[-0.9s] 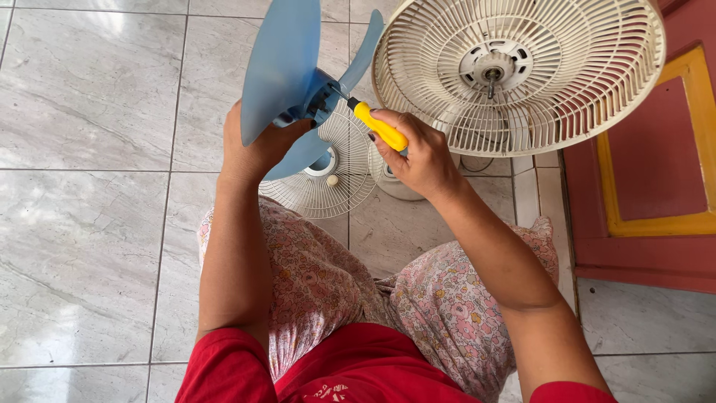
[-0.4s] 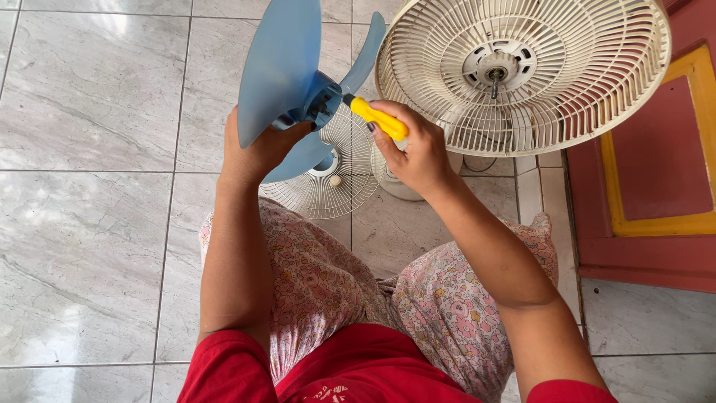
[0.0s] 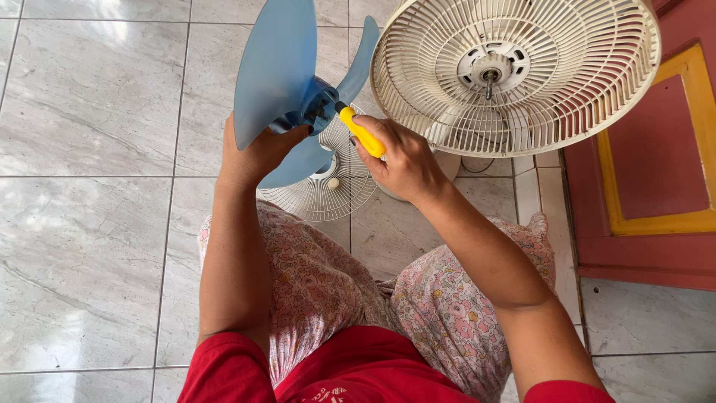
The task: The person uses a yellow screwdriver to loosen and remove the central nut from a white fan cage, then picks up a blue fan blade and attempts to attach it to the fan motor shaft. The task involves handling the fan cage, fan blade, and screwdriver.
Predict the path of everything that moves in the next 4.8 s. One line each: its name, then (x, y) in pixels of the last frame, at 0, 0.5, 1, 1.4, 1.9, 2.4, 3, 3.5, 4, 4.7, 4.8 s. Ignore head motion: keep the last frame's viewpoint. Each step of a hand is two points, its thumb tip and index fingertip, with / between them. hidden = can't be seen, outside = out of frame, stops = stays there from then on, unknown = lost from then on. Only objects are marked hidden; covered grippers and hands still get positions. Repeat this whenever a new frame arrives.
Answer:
blue fan blade: (305, 103) (305, 103) (304, 105) (292, 86) (296, 80) (296, 85) (308, 98) (317, 103) (320, 129) (284, 55) (321, 54)
yellow screwdriver: (354, 123) (363, 108) (358, 116) (405, 93) (383, 98) (411, 82) (405, 129) (375, 125) (408, 146) (549, 139) (570, 135)
left hand: (307, 132)/(289, 105) (306, 132)/(287, 99) (303, 133)/(288, 105) (293, 110)/(279, 70) (292, 105)/(281, 62) (303, 115)/(279, 84) (311, 125)/(296, 96) (316, 128)/(300, 99) (316, 150)/(303, 121) (275, 93)/(255, 54) (306, 97)/(291, 53)
right hand: (356, 144)/(361, 117) (373, 121)/(373, 102) (365, 130)/(366, 110) (417, 118)/(424, 102) (393, 119)/(402, 105) (413, 113)/(421, 93) (419, 140)/(420, 126) (381, 142)/(383, 124) (412, 146)/(416, 143) (564, 143)/(573, 144) (589, 139)/(595, 141)

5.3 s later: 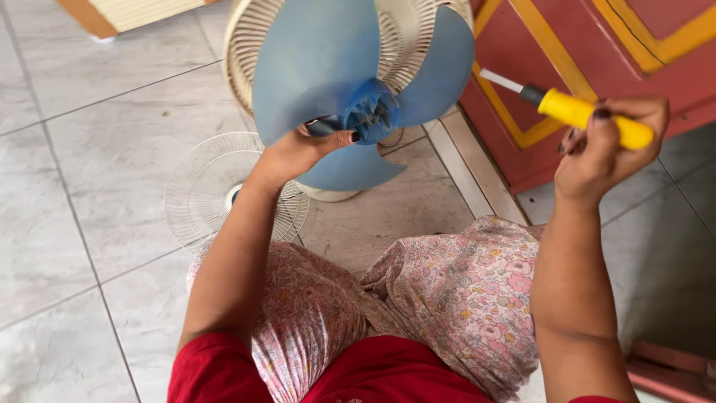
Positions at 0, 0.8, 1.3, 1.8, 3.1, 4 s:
blue fan blade: (365, 109) (357, 109) (342, 117) (338, 118) stops
yellow screwdriver: (568, 110) (402, 146) (408, 148) (400, 153) (373, 160) (384, 161)
left hand: (352, 136)/(343, 117) (348, 140)/(336, 109) (340, 147)/(320, 108) (339, 145)/(322, 108) (336, 144)/(321, 117) (330, 141)/(318, 117)
right hand: (602, 114)/(606, 113) (403, 159)/(412, 150) (414, 149)/(423, 141) (407, 159)/(416, 150) (375, 177)/(382, 169) (389, 169)/(399, 163)

